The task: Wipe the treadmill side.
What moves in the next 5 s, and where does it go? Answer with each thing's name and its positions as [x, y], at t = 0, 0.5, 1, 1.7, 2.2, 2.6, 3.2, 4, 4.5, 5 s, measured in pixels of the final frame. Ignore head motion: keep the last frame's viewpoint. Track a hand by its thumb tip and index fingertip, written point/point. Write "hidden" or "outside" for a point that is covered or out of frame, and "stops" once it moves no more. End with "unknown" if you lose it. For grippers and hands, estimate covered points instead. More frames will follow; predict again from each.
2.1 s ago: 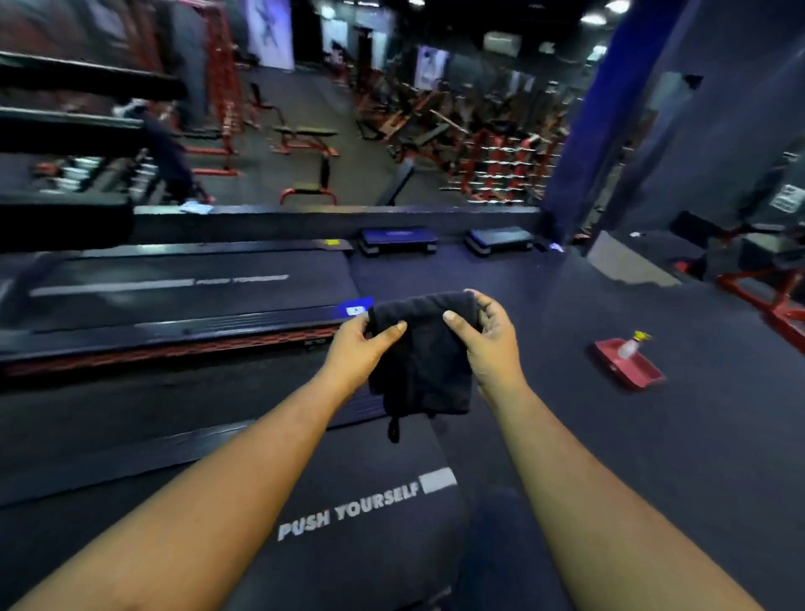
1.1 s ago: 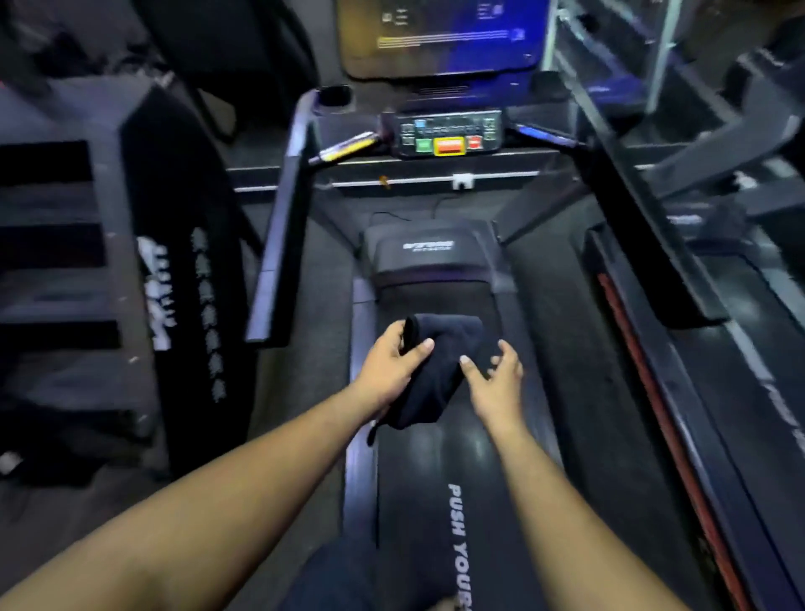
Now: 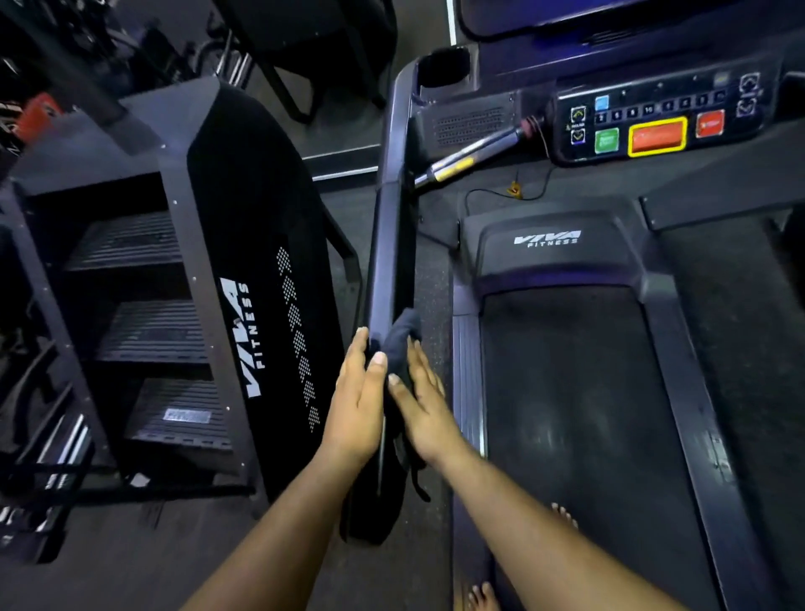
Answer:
dark cleaning cloth: [400, 353] [389, 244] [395, 232] [389, 236] [391, 235] [390, 257] [381, 263] [372, 374] [370, 474] [461, 452]
left hand: [379, 356]/[362, 328] [400, 301]/[369, 279] [400, 304]/[371, 278] [392, 307]/[371, 277] [382, 315]/[363, 284] [381, 310]/[353, 281] [362, 394]/[335, 360] [339, 449]/[312, 407] [349, 486]/[330, 460] [459, 512]/[443, 490]
right hand: [383, 379]/[404, 336] [382, 254]/[396, 220] [365, 222]/[357, 206] [374, 238]/[399, 204] [388, 236]/[408, 214] [382, 257]/[409, 229] [372, 281]/[376, 240] [362, 385]/[364, 335] [366, 518]/[361, 461] [464, 503]/[480, 422]

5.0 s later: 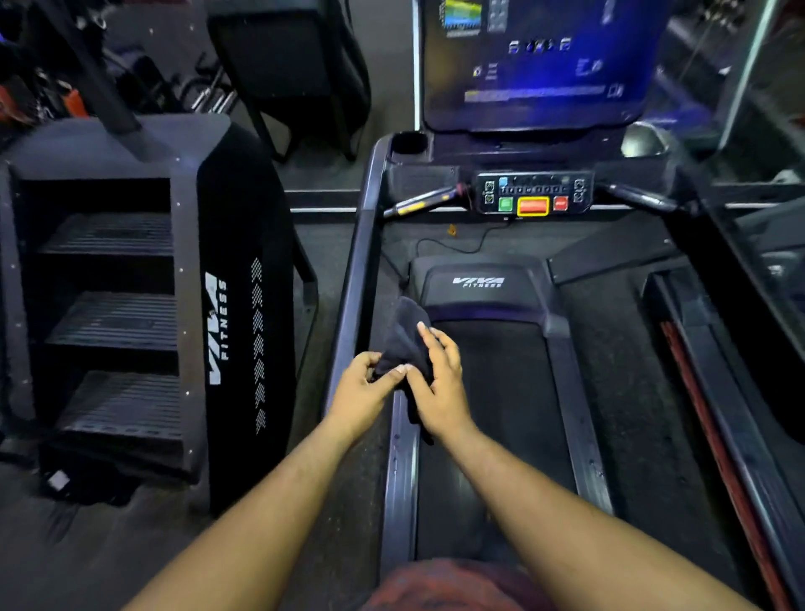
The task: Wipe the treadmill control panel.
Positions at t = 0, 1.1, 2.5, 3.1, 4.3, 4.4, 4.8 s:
dark cleaning cloth: [406, 343] [610, 214] [644, 202] [641, 197] [634, 192] [638, 199] [638, 166]
left hand: [402, 373]/[394, 367] [602, 187]/[594, 178] [609, 165]/[610, 156] [610, 165]/[611, 155] [613, 160]/[613, 149] stops
right hand: [406, 370]/[417, 328] [640, 193]/[653, 193] [631, 172]/[636, 191] [648, 182]/[675, 209] [624, 173]/[626, 190] [632, 169]/[639, 194] [614, 156]/[639, 152]

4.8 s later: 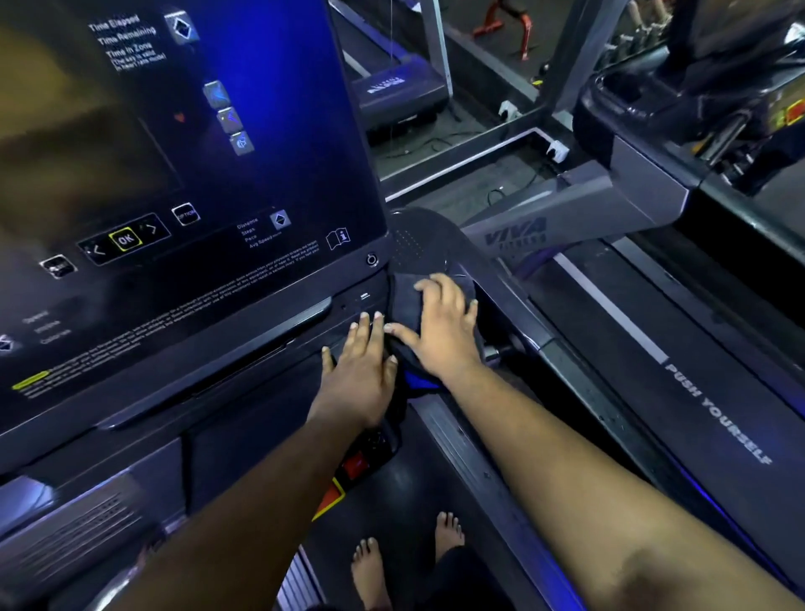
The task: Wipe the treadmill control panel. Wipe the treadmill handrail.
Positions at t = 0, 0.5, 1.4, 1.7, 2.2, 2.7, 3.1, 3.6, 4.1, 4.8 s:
dark cleaning cloth: [428, 325] [447, 368] [595, 522] outside outside [709, 562] [628, 472] [590, 430] [560, 397] [613, 467]
left hand: [389, 353]/[376, 313] [394, 355]/[380, 315] [564, 507]/[589, 480] outside outside/[755, 577] [603, 475]/[600, 421] [540, 430]/[544, 371] [496, 407]/[503, 358] [492, 402]/[508, 358] [534, 438]/[540, 382]
right hand: [389, 325]/[417, 296] [421, 405]/[426, 354] [586, 580]/[601, 489] outside/[774, 604] outside [685, 547]/[710, 486] [596, 447]/[617, 391] [560, 458]/[568, 386] [573, 449]/[549, 403] [628, 514]/[598, 466]

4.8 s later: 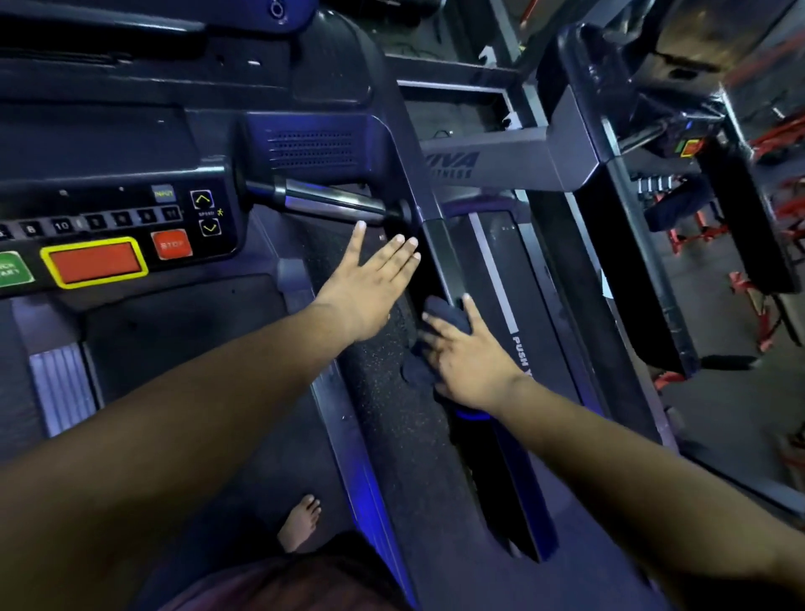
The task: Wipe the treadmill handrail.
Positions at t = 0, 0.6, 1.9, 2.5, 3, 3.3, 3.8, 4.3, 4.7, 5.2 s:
dark cleaning cloth: [444, 349] [480, 421] [476, 374] [541, 557] [553, 608] outside [542, 564] [541, 548] [586, 570] [551, 527]
left hand: [386, 300]/[412, 247] [423, 381]/[454, 336] [414, 370]/[438, 308] [517, 597]/[498, 527] outside/[553, 599] outside/[569, 592] [541, 550]/[515, 550] [559, 558]/[541, 577] [589, 572]/[581, 583] [568, 524]/[556, 498]
right hand: [439, 387]/[432, 347] [465, 452]/[467, 389] [468, 404]/[474, 353] [551, 599]/[539, 560] [570, 609]/[597, 535] [587, 594]/[598, 564] [542, 523]/[554, 497] [551, 522]/[550, 483] [610, 594]/[574, 526] [574, 539]/[547, 479]

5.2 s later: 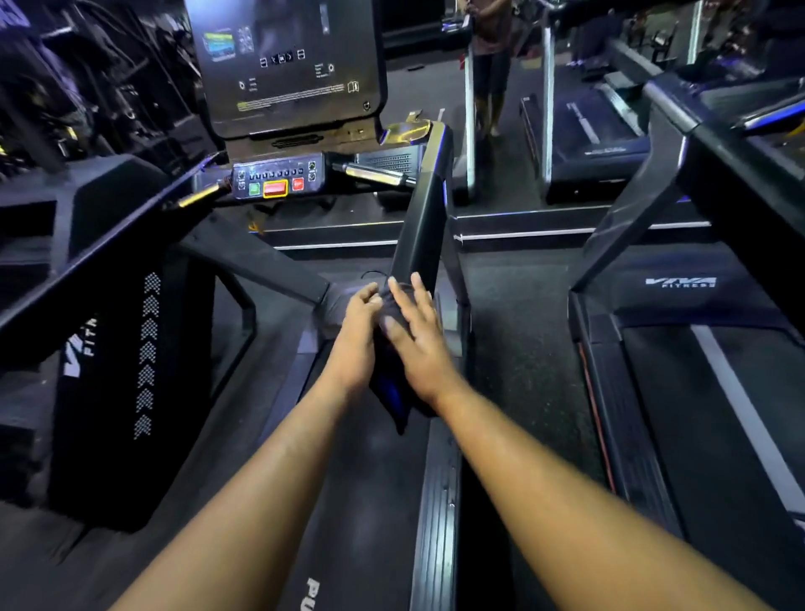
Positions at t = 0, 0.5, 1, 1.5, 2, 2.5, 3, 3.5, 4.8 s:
dark cleaning cloth: [395, 346] [418, 316] [417, 288] [402, 313] [410, 277] [416, 235] [425, 200] [429, 216] [414, 218]
left hand: [380, 298]/[389, 288] [389, 291]/[381, 280] [405, 298]/[377, 278] [384, 294]/[364, 276] [419, 295]/[387, 272] [437, 253]/[395, 232] [443, 255]/[407, 235] stops
right hand: [383, 321]/[396, 280] [413, 291]/[424, 260] [407, 282]/[418, 249] [399, 289]/[401, 259] [410, 263]/[415, 238] [412, 224]/[411, 200] [423, 192]/[424, 178] [430, 204]/[433, 186] [404, 211]/[396, 206]

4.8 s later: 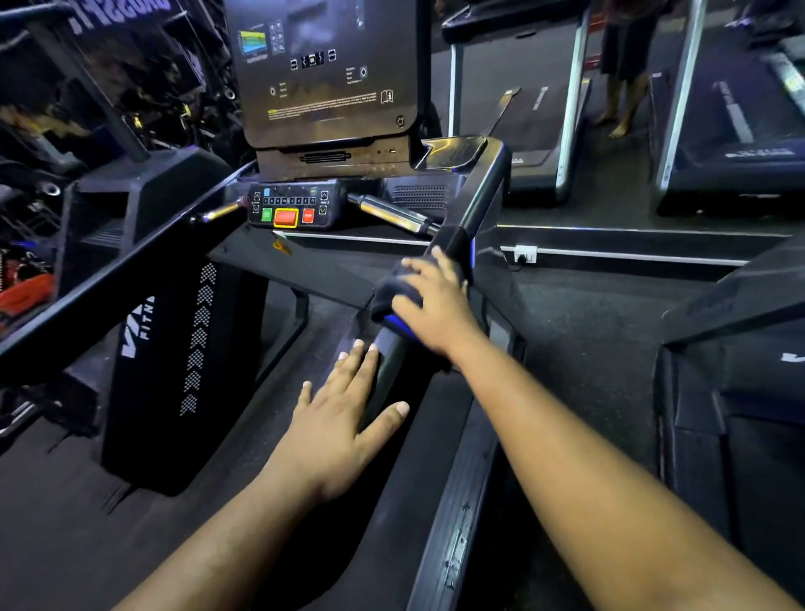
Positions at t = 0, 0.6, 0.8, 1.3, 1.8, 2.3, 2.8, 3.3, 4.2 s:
dark cleaning cloth: [409, 302] [416, 354] [434, 291] [403, 339] [360, 404] [340, 516] [413, 413] [338, 448] [371, 400]
left hand: [399, 407]/[374, 344] [401, 408]/[376, 342] [403, 405]/[370, 339] [370, 408]/[327, 339] [302, 488]/[277, 400] [298, 505]/[302, 415] [349, 513]/[334, 411] [283, 483]/[248, 397] [359, 435]/[347, 362]
right hand: [391, 298]/[392, 279] [410, 359]/[430, 324] [430, 266]/[449, 237] [390, 316]/[394, 290] [347, 375]/[356, 343] [348, 493]/[386, 431] [397, 397]/[420, 385] [324, 464]/[364, 404] [372, 390]/[403, 346]

